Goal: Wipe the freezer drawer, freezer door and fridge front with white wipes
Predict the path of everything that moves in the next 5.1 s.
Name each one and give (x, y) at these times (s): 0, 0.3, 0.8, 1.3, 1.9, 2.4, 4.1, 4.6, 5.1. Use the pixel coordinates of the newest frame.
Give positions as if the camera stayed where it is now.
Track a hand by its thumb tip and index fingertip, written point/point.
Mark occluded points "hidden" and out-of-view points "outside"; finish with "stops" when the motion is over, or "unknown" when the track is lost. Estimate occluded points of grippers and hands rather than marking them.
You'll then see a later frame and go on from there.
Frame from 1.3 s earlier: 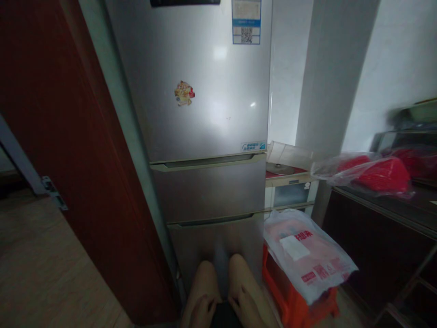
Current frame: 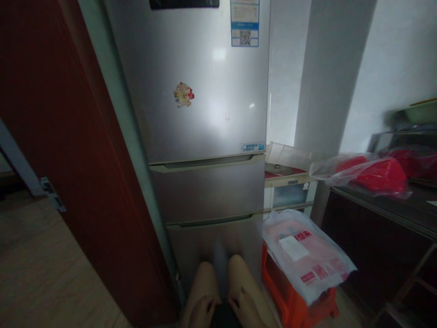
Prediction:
white wipe: (294, 249) (294, 249) (294, 249) (294, 249) (294, 249) (294, 249) (286, 226) (220, 223) (160, 241)
right hand: (232, 300)/(228, 303) (232, 300)/(228, 304) (232, 300)/(229, 303) (232, 300)/(229, 304) (232, 300)/(229, 304) (232, 297)/(226, 298) (292, 240)/(293, 240) (227, 238)/(229, 238) (207, 232)/(205, 235)

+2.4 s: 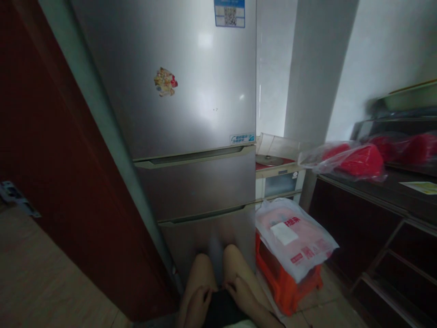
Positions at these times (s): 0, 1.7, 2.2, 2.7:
white wipe: (284, 233) (277, 214) (212, 217) (151, 239)
right hand: (228, 285)/(222, 287) (282, 227)/(283, 226) (220, 230)/(222, 230) (200, 226)/(198, 230)

